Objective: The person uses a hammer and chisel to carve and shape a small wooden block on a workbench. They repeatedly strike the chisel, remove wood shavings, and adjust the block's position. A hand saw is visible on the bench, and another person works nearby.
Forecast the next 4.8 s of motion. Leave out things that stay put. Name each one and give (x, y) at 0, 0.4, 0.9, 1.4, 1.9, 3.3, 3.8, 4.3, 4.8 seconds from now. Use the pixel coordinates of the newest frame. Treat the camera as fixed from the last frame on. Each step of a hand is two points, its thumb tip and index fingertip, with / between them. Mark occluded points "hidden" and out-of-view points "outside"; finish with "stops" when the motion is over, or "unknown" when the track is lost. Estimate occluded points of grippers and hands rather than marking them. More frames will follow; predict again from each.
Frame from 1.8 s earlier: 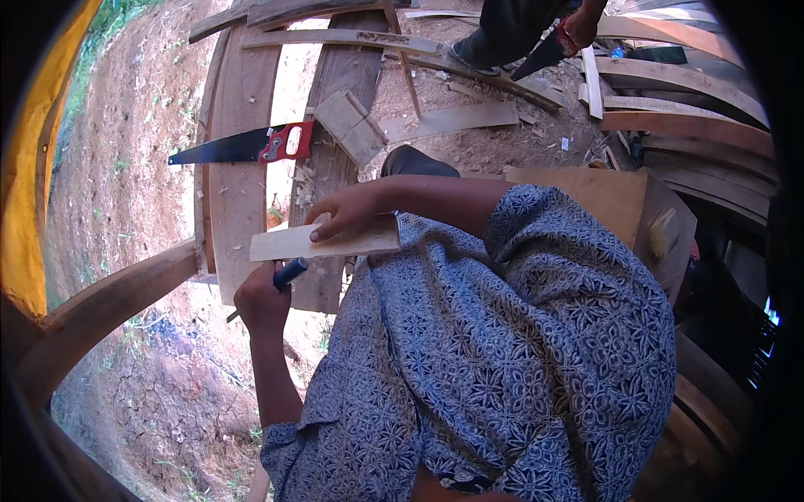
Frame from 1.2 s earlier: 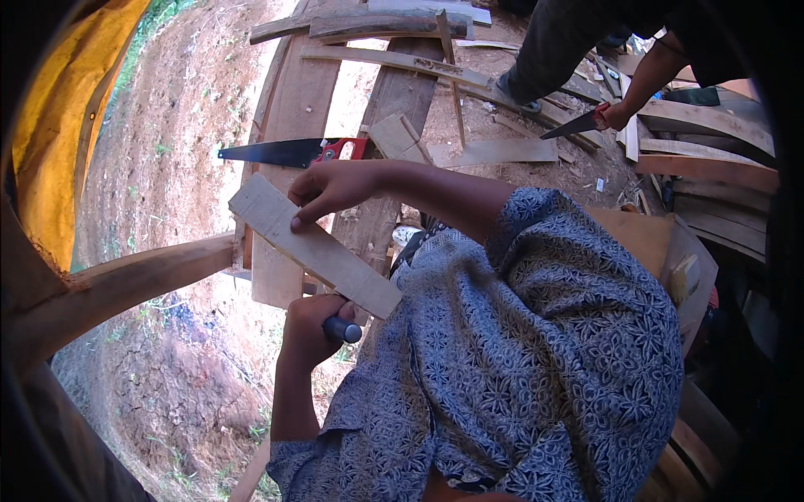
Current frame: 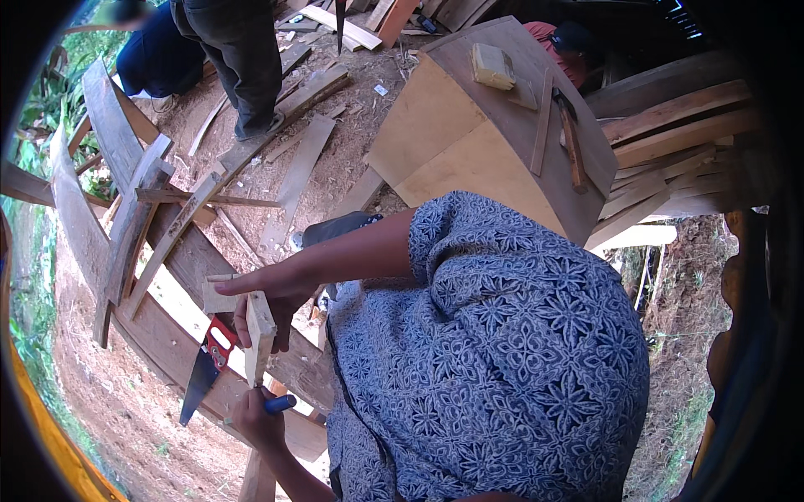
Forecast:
long pale wooden block: (259, 336) (255, 357) (285, 408) (285, 425) (222, 379) (278, 428) (317, 452) (186, 365) (147, 267)
blue-handled chisel: (273, 405) (313, 413) (335, 428) (320, 414) (350, 426) (305, 418) (349, 437) (385, 340) (421, 258)
left hand: (263, 389)/(263, 401) (310, 395)/(303, 407) (325, 424)/(324, 432) (326, 412)/(327, 418) (347, 424)/(347, 421) (290, 404)/(293, 401) (328, 430)/(329, 425) (370, 334)/(374, 329) (413, 250)/(419, 251)
right hand: (218, 286)/(248, 347) (232, 343)/(254, 333) (250, 388)/(267, 385) (265, 412)/(268, 400) (192, 368)/(195, 361) (280, 402)/(271, 392) (344, 401)/(319, 396) (228, 317)/(205, 309) (185, 240)/(163, 228)

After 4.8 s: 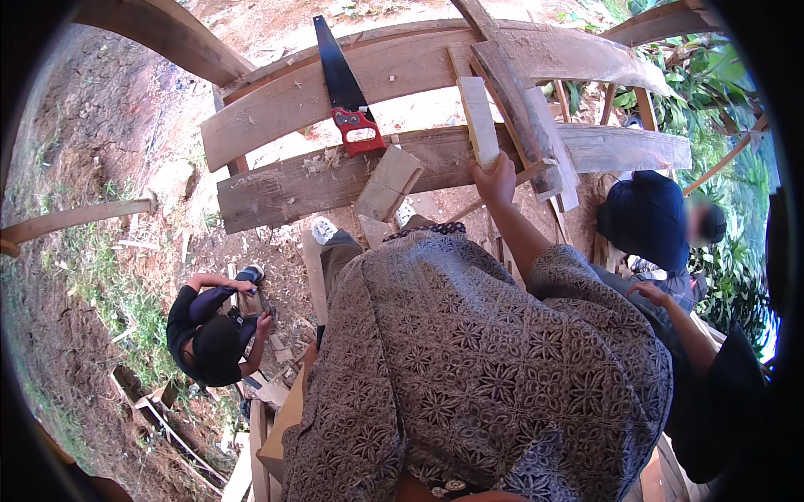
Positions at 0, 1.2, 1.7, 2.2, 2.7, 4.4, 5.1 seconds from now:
blue-handled chisel: (319, 336) (339, 325) (347, 328) (354, 321) (342, 335) (265, 425) (287, 445)
short wide wooden block with ridge: (389, 183) (385, 183) (388, 187) (442, 153) (430, 171) hidden hidden
left hand: (329, 335)/(325, 336) (350, 323)/(346, 324) (357, 324)/(351, 327) (361, 320)/(357, 323) (348, 332)/(347, 336) (268, 425)/(268, 434) (287, 450)/(285, 455)
right hand: (472, 165)/(498, 150) (394, 175)/(414, 137) (385, 153)/(412, 140) (425, 122)/(438, 108) (357, 113)/(363, 98) (276, 211)/(300, 182) (272, 224)/(275, 172)

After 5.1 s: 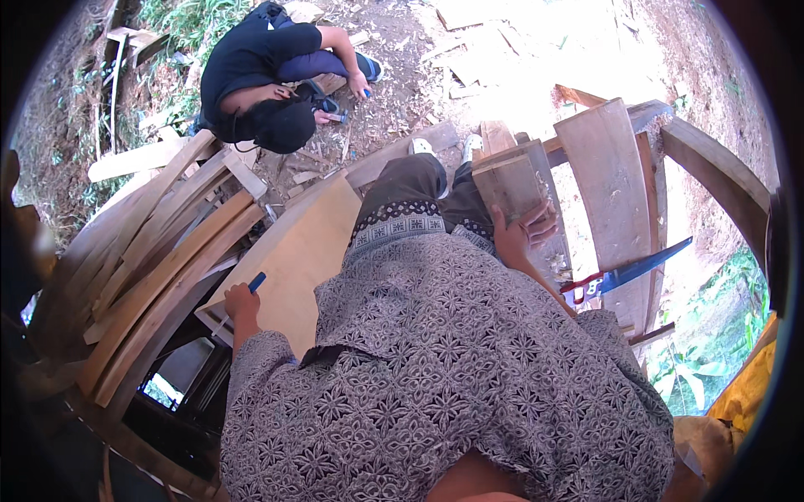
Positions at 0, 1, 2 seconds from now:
blue-handled chisel: (254, 286) (261, 107) (339, 13)
left hand: (252, 292)/(244, 292) (266, 112)/(264, 124) outside
right hand: (491, 207)/(548, 201) (498, 223)/(556, 220) (731, 153)/(720, 191)

